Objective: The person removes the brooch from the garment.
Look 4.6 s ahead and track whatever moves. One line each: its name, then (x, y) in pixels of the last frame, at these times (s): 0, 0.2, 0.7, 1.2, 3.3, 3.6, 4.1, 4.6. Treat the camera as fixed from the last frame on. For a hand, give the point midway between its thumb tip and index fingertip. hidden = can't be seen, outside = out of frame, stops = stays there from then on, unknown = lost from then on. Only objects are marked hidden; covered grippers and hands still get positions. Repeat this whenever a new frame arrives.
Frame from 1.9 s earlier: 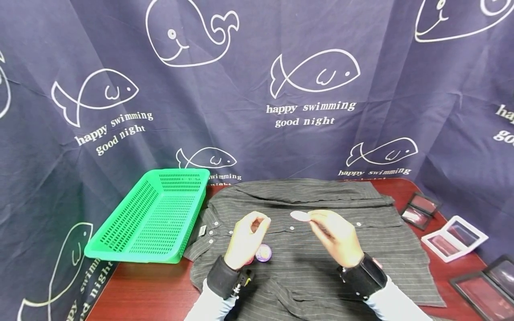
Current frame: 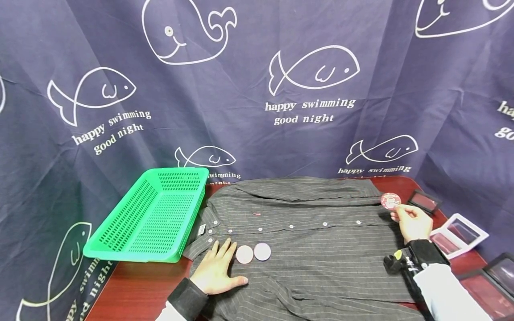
round red patterned brooch: (390, 201) (394, 201) (405, 203) (419, 209) (415, 213) stops
right hand: (403, 206) (407, 206) (417, 209) (431, 217) (431, 214) (434, 192) (438, 187) (434, 196)

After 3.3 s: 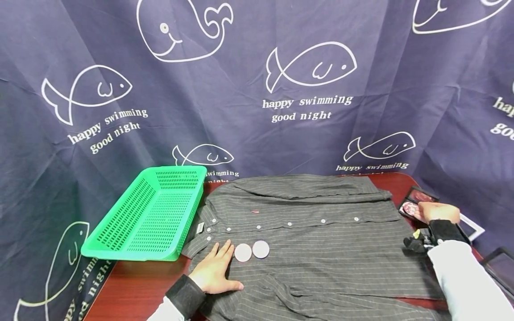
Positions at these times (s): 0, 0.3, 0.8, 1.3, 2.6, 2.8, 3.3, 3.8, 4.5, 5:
small black hinged display case: (416, 203) (416, 203) (415, 204) (412, 204) (408, 208) stops
right hand: (428, 210) (431, 188) (435, 184) (431, 192) (422, 207) (420, 210) (418, 213) stops

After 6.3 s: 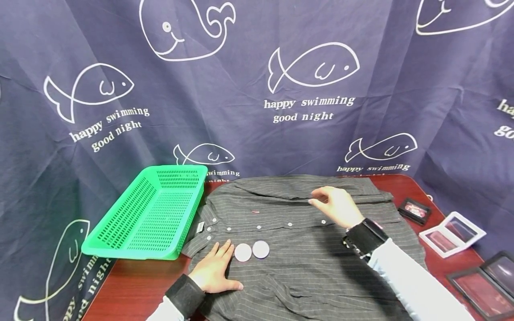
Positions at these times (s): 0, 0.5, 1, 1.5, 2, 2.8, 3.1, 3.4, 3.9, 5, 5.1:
right hand: (316, 199) (281, 219) (260, 237) (254, 247) (254, 251) stops

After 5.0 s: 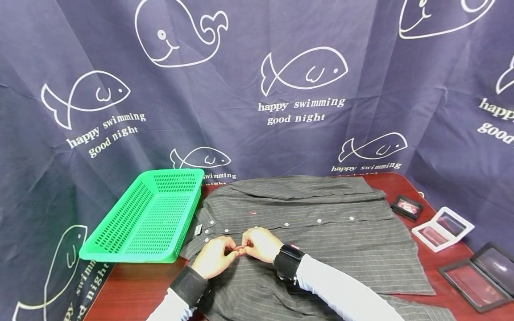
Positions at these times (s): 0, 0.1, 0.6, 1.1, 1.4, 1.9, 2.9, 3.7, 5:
round pink-orange brooch: (239, 250) (240, 250) (241, 253) (242, 257) (242, 259) (243, 260) (242, 264) (241, 264) hidden
left hand: (241, 254) (242, 253) (243, 253) (245, 257) (246, 259) (245, 263) stops
right hand: (248, 251) (248, 252) (250, 254) (252, 257) (253, 260) (252, 262) (249, 264) (252, 268) (250, 269)

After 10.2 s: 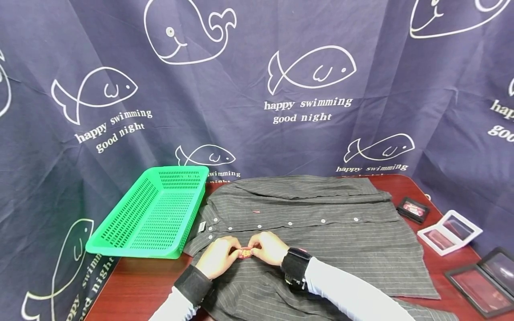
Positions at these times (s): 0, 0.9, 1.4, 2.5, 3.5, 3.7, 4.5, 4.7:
round pink-orange brooch: (245, 253) (244, 253) (244, 254) (245, 257) (262, 226) (269, 222) (289, 206) (290, 207)
right hand: (256, 253) (255, 253) (255, 253) (258, 256) (274, 228) (282, 223) (300, 209) (301, 210)

